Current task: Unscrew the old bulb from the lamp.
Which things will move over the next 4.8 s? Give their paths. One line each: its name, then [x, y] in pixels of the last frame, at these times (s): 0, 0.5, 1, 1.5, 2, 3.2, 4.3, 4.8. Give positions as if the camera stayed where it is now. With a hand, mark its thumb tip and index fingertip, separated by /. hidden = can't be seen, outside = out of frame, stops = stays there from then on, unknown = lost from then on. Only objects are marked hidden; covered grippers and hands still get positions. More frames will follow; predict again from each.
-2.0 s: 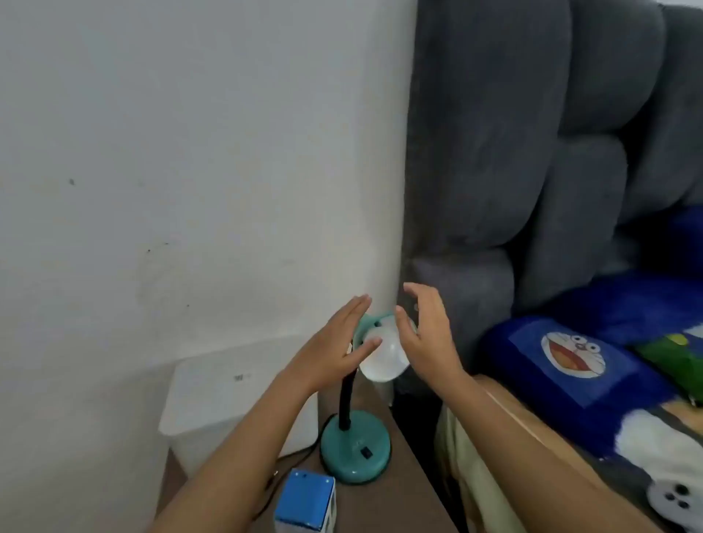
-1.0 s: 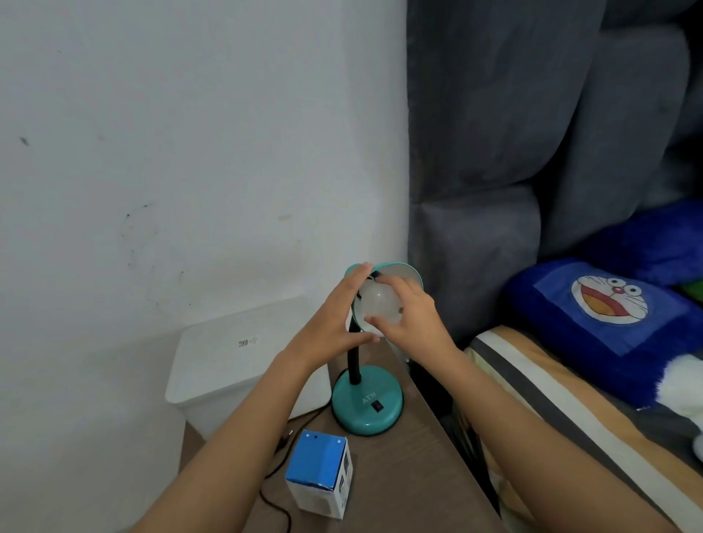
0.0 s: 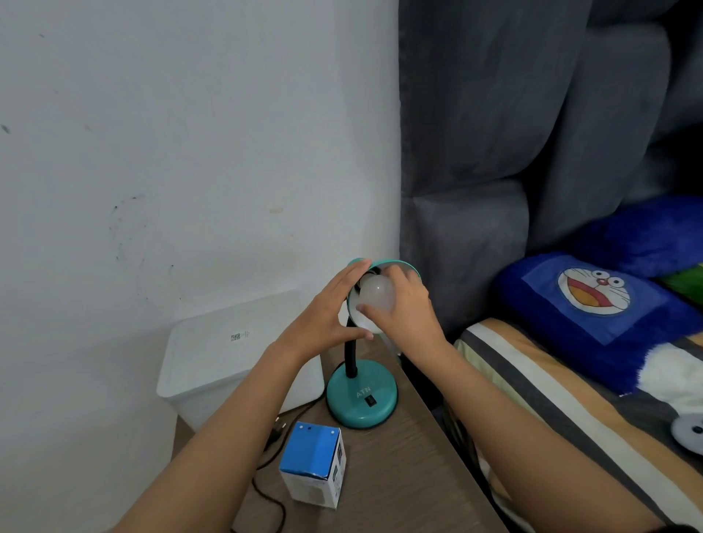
white light bulb: [376, 292] [370, 291] [374, 293] [374, 294] [376, 298] [376, 293] [404, 460] [392, 477]
left hand: [376, 336]/[370, 260] [373, 336]/[366, 261] [374, 336]/[365, 261] [374, 334]/[366, 262] [374, 335]/[368, 262] [375, 340]/[369, 261] [373, 338]/[360, 260] [351, 336]/[337, 288]
right hand: [360, 302]/[379, 268] [354, 298]/[374, 276] [357, 296]/[374, 268] [356, 297]/[379, 270] [366, 274]/[380, 283] [360, 300]/[381, 277] [389, 470]/[404, 440] [380, 468]/[395, 432]

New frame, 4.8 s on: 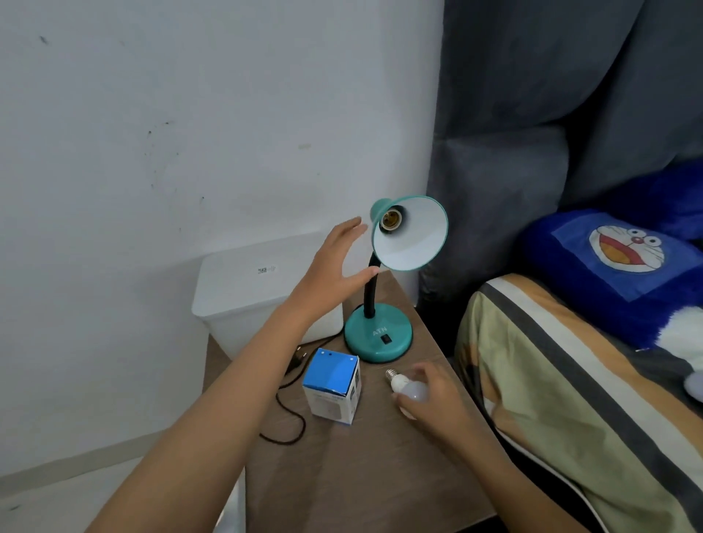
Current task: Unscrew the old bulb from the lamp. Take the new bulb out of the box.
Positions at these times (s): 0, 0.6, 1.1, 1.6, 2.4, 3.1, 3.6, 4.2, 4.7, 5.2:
white light bulb: [409, 389] [392, 408] stops
white light bulb: hidden hidden [332, 383] [332, 383] [335, 371] [372, 379] [374, 339] [378, 368] [367, 373] [348, 369]
left hand: [376, 268]/[365, 223] [331, 411]/[317, 344] [338, 405]/[314, 348] [346, 408]/[314, 353] [341, 408]/[314, 354] [341, 408]/[309, 352] [339, 410]/[310, 358] stops
right hand: [393, 393]/[409, 366] [327, 385]/[331, 349] [333, 359]/[330, 349] [334, 319]/[347, 312] [321, 378]/[322, 349] [362, 403]/[363, 368] [353, 330]/[363, 333] [352, 375]/[357, 363] [347, 390]/[350, 361] [330, 387]/[339, 363]

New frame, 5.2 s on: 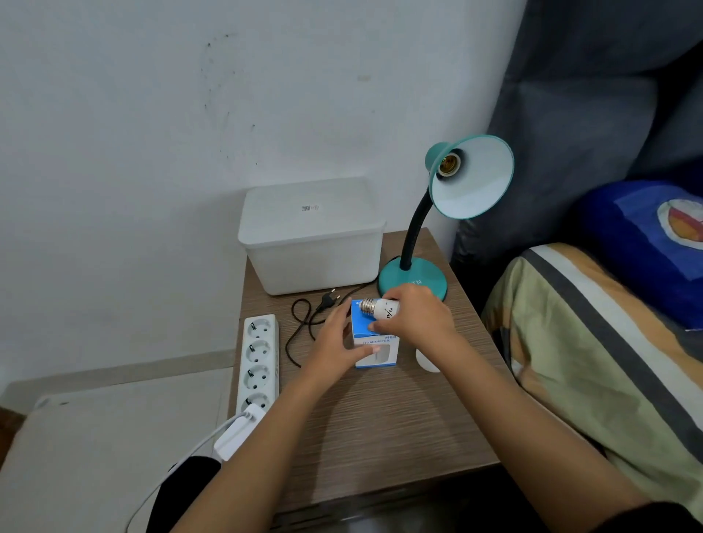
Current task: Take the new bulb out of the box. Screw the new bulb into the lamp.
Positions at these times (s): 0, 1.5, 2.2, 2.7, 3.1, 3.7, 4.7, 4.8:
white light bulb: [387, 310] [477, 184] [459, 175] [461, 176] [465, 173] [466, 174] [468, 174] [462, 176]
left hand: [377, 347]/[352, 297] [456, 221]/[453, 131] [454, 218]/[463, 138] [450, 216]/[460, 137] [452, 217]/[461, 137] [455, 215]/[462, 136] [448, 219]/[456, 138] [449, 218]/[457, 138]
right hand: [369, 324]/[378, 304] [461, 194]/[479, 181] [447, 174]/[472, 156] [442, 185]/[469, 152] [451, 161]/[474, 152] [459, 160]/[475, 145] [456, 157]/[480, 163] [440, 183]/[472, 155]

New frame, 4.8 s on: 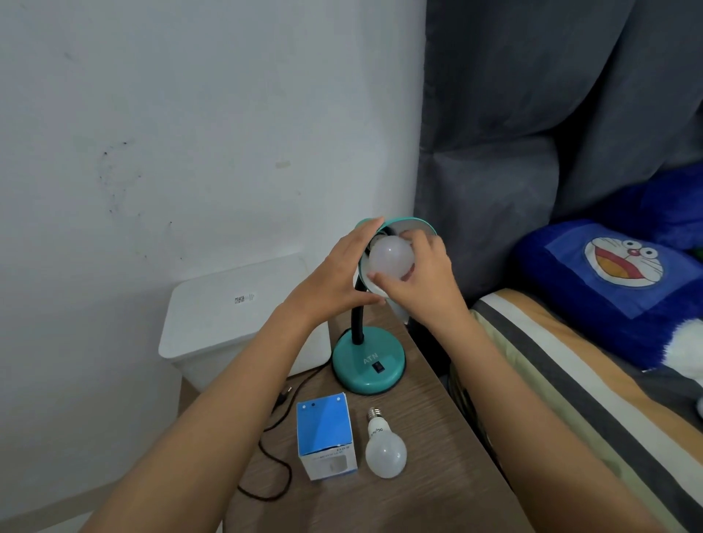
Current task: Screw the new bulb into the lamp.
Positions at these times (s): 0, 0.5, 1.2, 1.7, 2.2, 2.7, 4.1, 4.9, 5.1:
left hand: [385, 300]/[378, 220] [383, 301]/[378, 221] [382, 300]/[377, 219] [385, 300]/[377, 218] [387, 297]/[377, 218] [385, 297]/[376, 218] [387, 295]/[375, 215] [257, 277]/[245, 253] [211, 299]/[187, 285]
right hand: [368, 268]/[397, 233] [380, 240]/[402, 267] [370, 245]/[401, 253] [369, 253]/[405, 232] [371, 261]/[399, 226] [374, 263]/[392, 226] [379, 267]/[396, 226] [288, 243]/[292, 216] [281, 284]/[298, 258]

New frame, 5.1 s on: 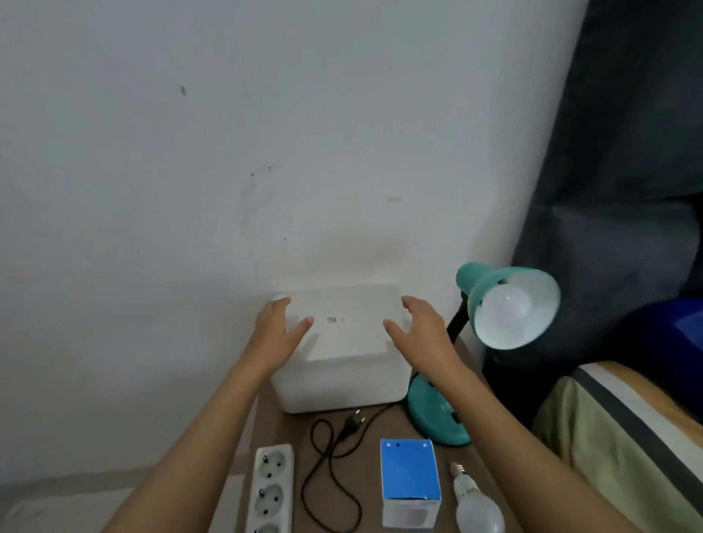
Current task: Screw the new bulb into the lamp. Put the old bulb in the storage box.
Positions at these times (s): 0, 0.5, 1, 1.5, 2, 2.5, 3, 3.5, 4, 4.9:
white light bulb: [477, 508] [477, 508] [477, 508] [477, 508] [477, 508] [477, 508] [477, 508] [474, 485] [420, 364] [355, 337]
white storage box lid: [337, 321] [334, 321] [327, 298] [412, 511] outside outside outside outside outside hidden
left hand: [315, 317]/[292, 298] [302, 336]/[279, 317] [285, 313]/[257, 286] [330, 518]/[281, 442] outside outside outside [376, 519]/[360, 529] [339, 397]/[326, 398] [328, 342]/[320, 346]
right hand: [385, 315]/[401, 291] [374, 327]/[393, 318] [375, 307]/[398, 300] [500, 514]/[545, 455] outside outside outside [457, 492]/[473, 468] [406, 380]/[420, 358] [348, 352]/[357, 336]

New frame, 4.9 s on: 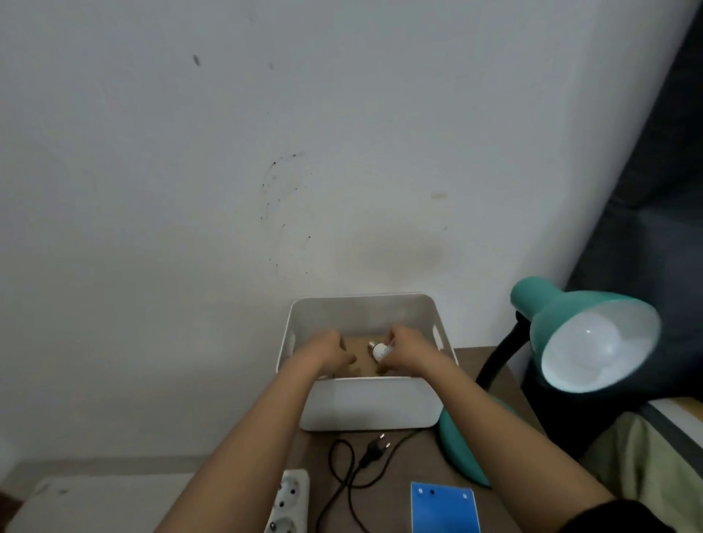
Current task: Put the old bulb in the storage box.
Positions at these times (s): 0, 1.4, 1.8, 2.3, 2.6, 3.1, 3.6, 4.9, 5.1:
white light bulb: [383, 353] hidden hidden [396, 452] hidden hidden hidden hidden hidden
white storage box lid: hidden outside outside outside [408, 507] [367, 371] [367, 336] stops
left hand: [353, 355]/[343, 358] outside outside outside [335, 511]/[286, 447] [315, 376]/[287, 348] [319, 338]/[289, 313] stops
right hand: [375, 369]/[385, 350] outside outside outside [504, 512]/[528, 464] [441, 371]/[457, 373] [429, 334]/[442, 317] [431, 335]/[440, 336] [421, 332]/[432, 325]

